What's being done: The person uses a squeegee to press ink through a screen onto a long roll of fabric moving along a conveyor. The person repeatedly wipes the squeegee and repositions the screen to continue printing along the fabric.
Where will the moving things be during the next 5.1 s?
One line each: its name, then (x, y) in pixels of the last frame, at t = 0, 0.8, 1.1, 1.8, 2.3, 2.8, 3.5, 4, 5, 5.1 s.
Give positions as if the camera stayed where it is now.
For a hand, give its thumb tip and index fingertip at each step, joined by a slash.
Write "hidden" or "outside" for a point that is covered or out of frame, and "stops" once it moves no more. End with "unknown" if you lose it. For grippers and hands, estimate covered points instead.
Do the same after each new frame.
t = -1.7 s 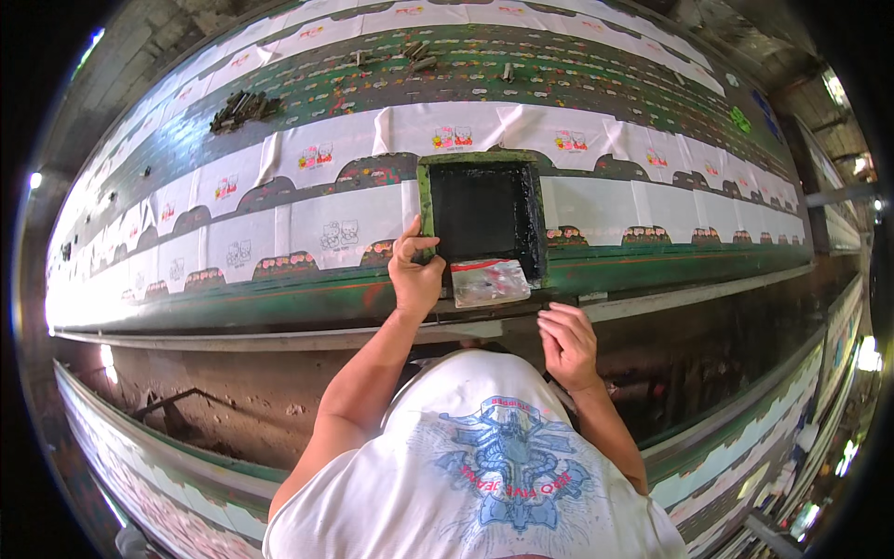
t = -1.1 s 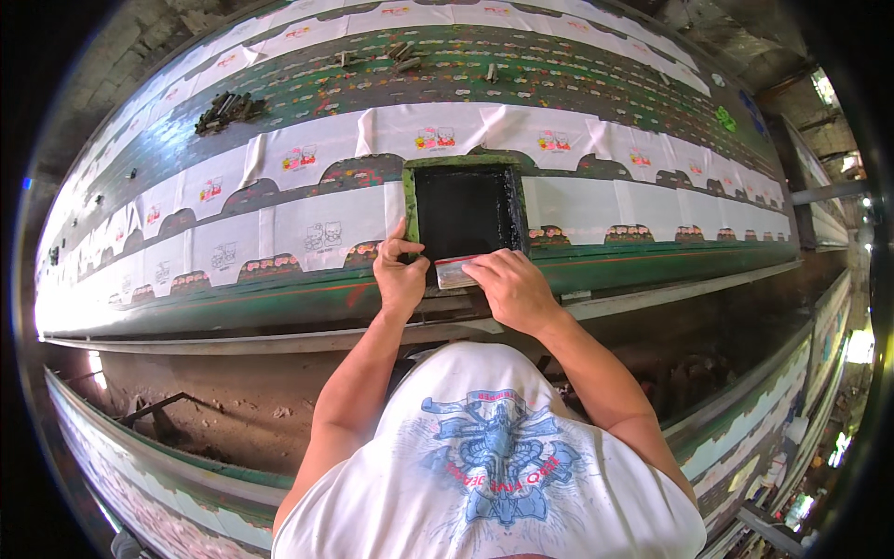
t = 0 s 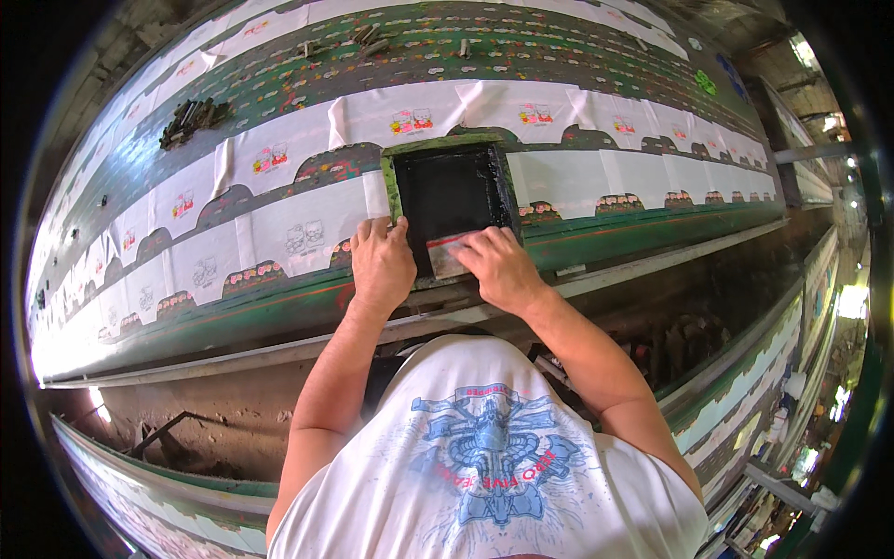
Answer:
green-framed printing screen with black ink: (451, 204) (510, 193) (577, 189) (565, 195) (572, 192) (567, 191) (573, 195) (637, 184) stops
red-edged squeegee: (460, 254) (523, 255) (523, 255) (588, 244) (578, 189) (574, 209) (586, 244) (586, 244) (653, 226) (656, 221)
left hand: (400, 246)/(402, 218) (463, 241)/(469, 222) (533, 233)/(542, 218) (528, 235)/(531, 219) (535, 224)/(529, 196) (527, 228)/(529, 200) (526, 233)/(530, 212) (602, 219)/(611, 205) (611, 218)/(612, 206) (612, 218)/(613, 205)
right hand: (479, 263)/(457, 250) (559, 266)/(562, 242) (620, 260)/(618, 238) (605, 273)/(604, 247) (594, 190)/(581, 186) (590, 218)/(573, 206) (617, 250)/(619, 229) (668, 244)/(668, 227) (665, 235)/(657, 225) (668, 222)/(658, 216)

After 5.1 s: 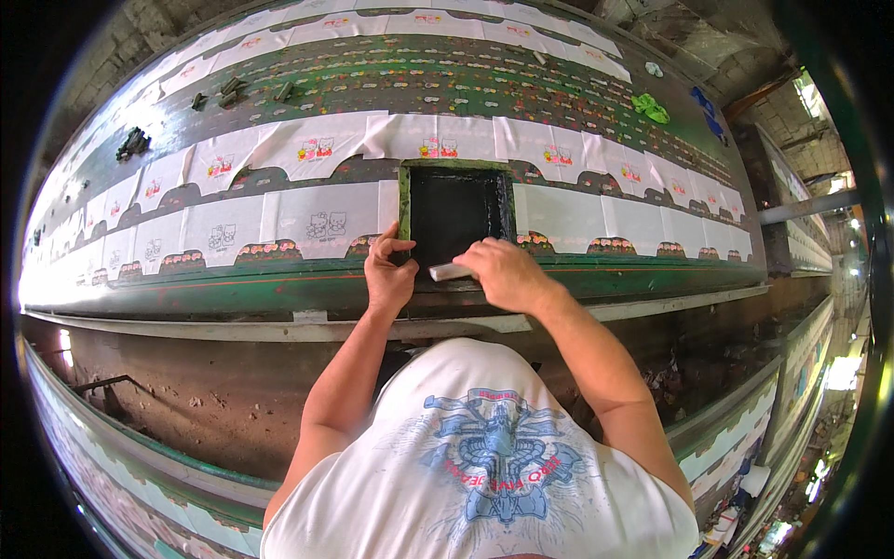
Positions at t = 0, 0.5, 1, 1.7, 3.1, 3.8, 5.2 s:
green-framed printing screen with black ink: (458, 224) (456, 229) (454, 224) (468, 224) (562, 229) (556, 226) (562, 235)
red-edged squeegee: (460, 270) (455, 186) (453, 277) (486, 280) (486, 280) (541, 269) (547, 222)
left hand: (410, 264)/(411, 247) (406, 267)/(408, 263) (407, 267)/(408, 265) (421, 259)/(425, 250) (512, 261)/(518, 245) (516, 259)/(514, 230) (517, 252)/(526, 230)
right hand: (479, 273)/(462, 263) (474, 192)/(454, 181) (467, 287)/(450, 270) outside (602, 292)/(605, 274) (579, 278)/(570, 264) (582, 227)/(562, 214)

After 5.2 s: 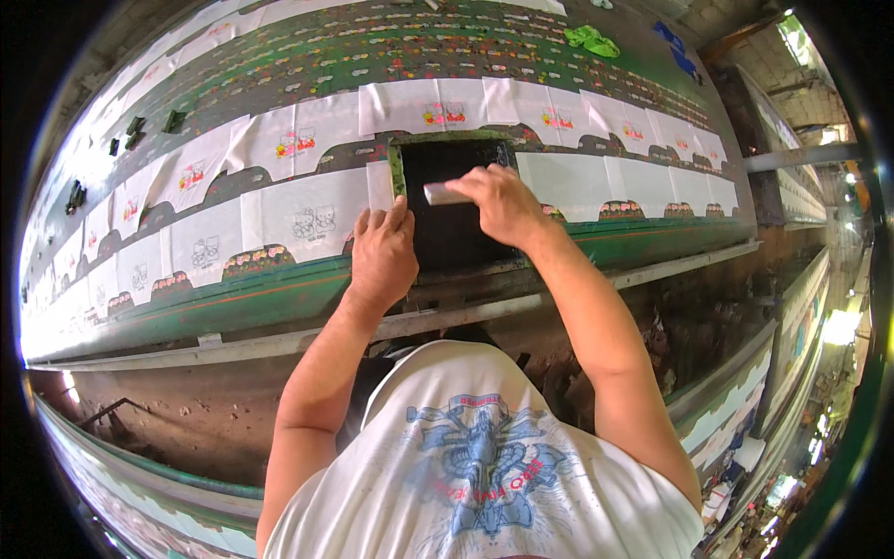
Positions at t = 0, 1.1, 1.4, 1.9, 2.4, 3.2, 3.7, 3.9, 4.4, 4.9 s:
green-framed printing screen with black ink: (455, 210) (545, 186) (578, 193) (566, 193) (571, 194) (569, 191) (614, 184) (641, 189) (634, 194) (645, 198)
red-edged squeegee: (455, 191) (540, 245) (540, 245) (556, 242) (560, 159) (576, 246) (620, 241) (620, 241) (664, 239) (649, 187)
left hand: (398, 240)/(408, 212) (492, 234)/(502, 217) (526, 232)/(532, 213) (527, 232)/(530, 219) (530, 231)/(534, 228) (529, 233)/(534, 229) (567, 223)/(577, 219) (600, 222)/(609, 216) (607, 226)/(610, 221) (617, 220)/(618, 199)
right hand: (480, 196)/(450, 185) (586, 265)/(587, 241) (619, 264)/(618, 239) (591, 258)/(584, 243) (592, 166)/(573, 158) (591, 265)/(587, 245) (643, 255)/(644, 234) (667, 252)/(668, 233) (674, 255)/(677, 237) (659, 190)/(649, 184)

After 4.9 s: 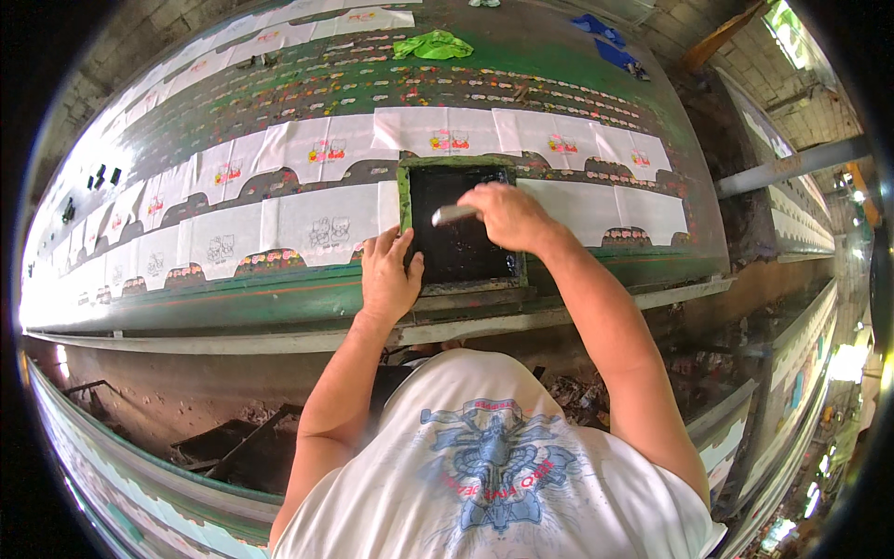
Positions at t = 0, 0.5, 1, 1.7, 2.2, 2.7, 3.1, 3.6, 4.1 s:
green-framed printing screen with black ink: (461, 228) (457, 224) (458, 226) (577, 228) (566, 220) (580, 223) (573, 220) (554, 211) (549, 210)
red-edged squeegee: (462, 212) (457, 240) (461, 281) (586, 278) (577, 270) (568, 190) (561, 242) (546, 250) (535, 235)
left hand: (409, 260)/(408, 234) (402, 262)/(409, 238) (411, 266)/(411, 234) (529, 262)/(534, 249) (529, 257)/(530, 244) (533, 249)/(539, 230) (532, 251)/(538, 231) (509, 228)/(514, 214) (505, 219)/(503, 209)
right hand: (483, 214)/(466, 208) (476, 248)/(457, 235) (470, 305)/(475, 270) (617, 290)/(619, 270) (596, 284)/(589, 268) (598, 193)/(582, 185) (591, 245)/(576, 235) (573, 299)/(581, 274) (623, 431)/(630, 418)

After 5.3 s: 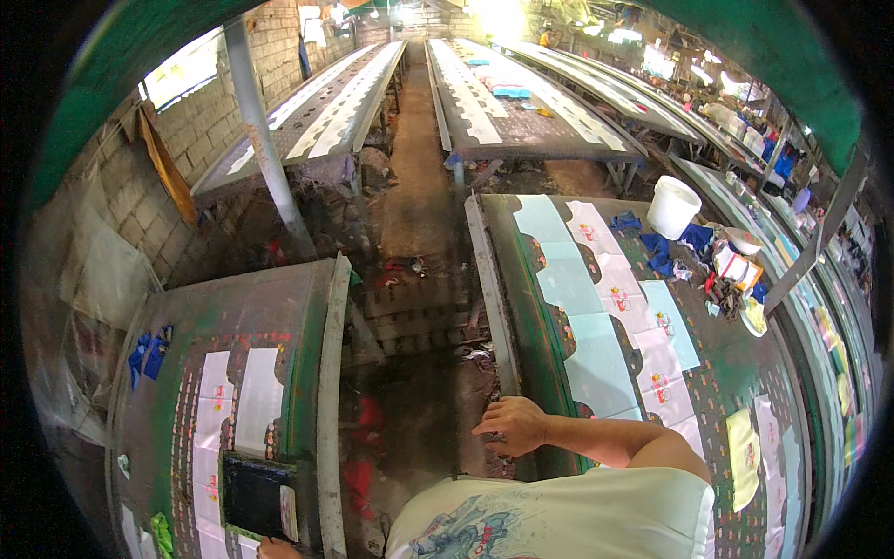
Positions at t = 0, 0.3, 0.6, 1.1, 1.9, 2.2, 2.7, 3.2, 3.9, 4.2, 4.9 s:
green-framed printing screen with black ink: (261, 498) (273, 498) (276, 503) (219, 460) (270, 401) (273, 402) (275, 403) (277, 404) (265, 414) (238, 367) (360, 212)
red-edged squeegee: (289, 513) (289, 513) (289, 513) (289, 513) (289, 513) (320, 405) (293, 398) (274, 405) (295, 412) (503, 234) (503, 234)
left hand: (274, 542)/(279, 547) (280, 537)/(275, 538) (290, 534)/(280, 541) (244, 510)/(219, 511) (295, 440)/(282, 439) (298, 440)/(288, 440) (299, 441)/(292, 442) (300, 445)/(296, 445) (284, 456)/(272, 454) (246, 409)/(230, 410) (331, 249)/(322, 234)
right hand: (489, 448)/(476, 433) (501, 443)/(488, 431) (440, 443)/(427, 433) (286, 405)/(263, 387) (305, 360)/(296, 358) (316, 391)/(292, 388) (281, 382)/(276, 394) (268, 387)/(260, 403) (320, 402)/(295, 392) (400, 316)/(386, 303) (613, 283)/(611, 263)

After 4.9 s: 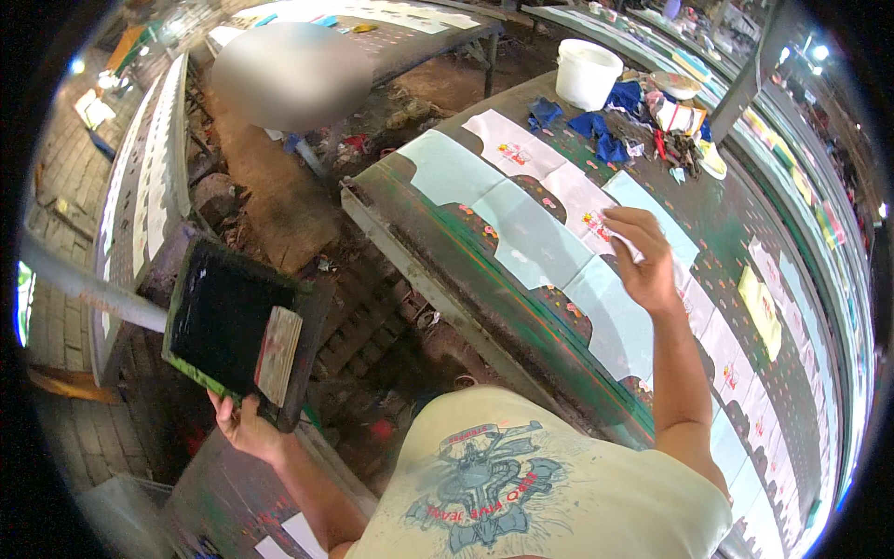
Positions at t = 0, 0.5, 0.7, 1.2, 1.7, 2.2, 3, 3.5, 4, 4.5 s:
green-framed printing screen with black ink: (237, 328) (310, 163) (347, 129) (437, 78) (447, 178) (450, 192) (450, 190) (452, 191) (443, 180) (484, 200)
red-edged squeegee: (278, 355) (278, 355) (278, 355) (278, 355) (278, 355) (278, 355) (455, 160) (422, 189) (403, 199) (403, 199)
left hand: (249, 398)/(228, 398) (276, 221)/(261, 211) (301, 171)/(289, 158) (389, 107)/(386, 89) (402, 182)/(406, 173) (402, 192)/(405, 183) (404, 183)/(408, 175) (402, 186)/(406, 178) (400, 187)/(416, 168) (427, 203)/(438, 189)
right hand: (612, 241)/(605, 222) (586, 215)/(577, 195) (502, 192)/(494, 168) (442, 137)/(483, 133) (420, 242)/(451, 239) (407, 243)/(423, 218) (468, 174)/(466, 159) (420, 205)/(421, 183) (400, 229)/(422, 207) (453, 281)/(480, 273)

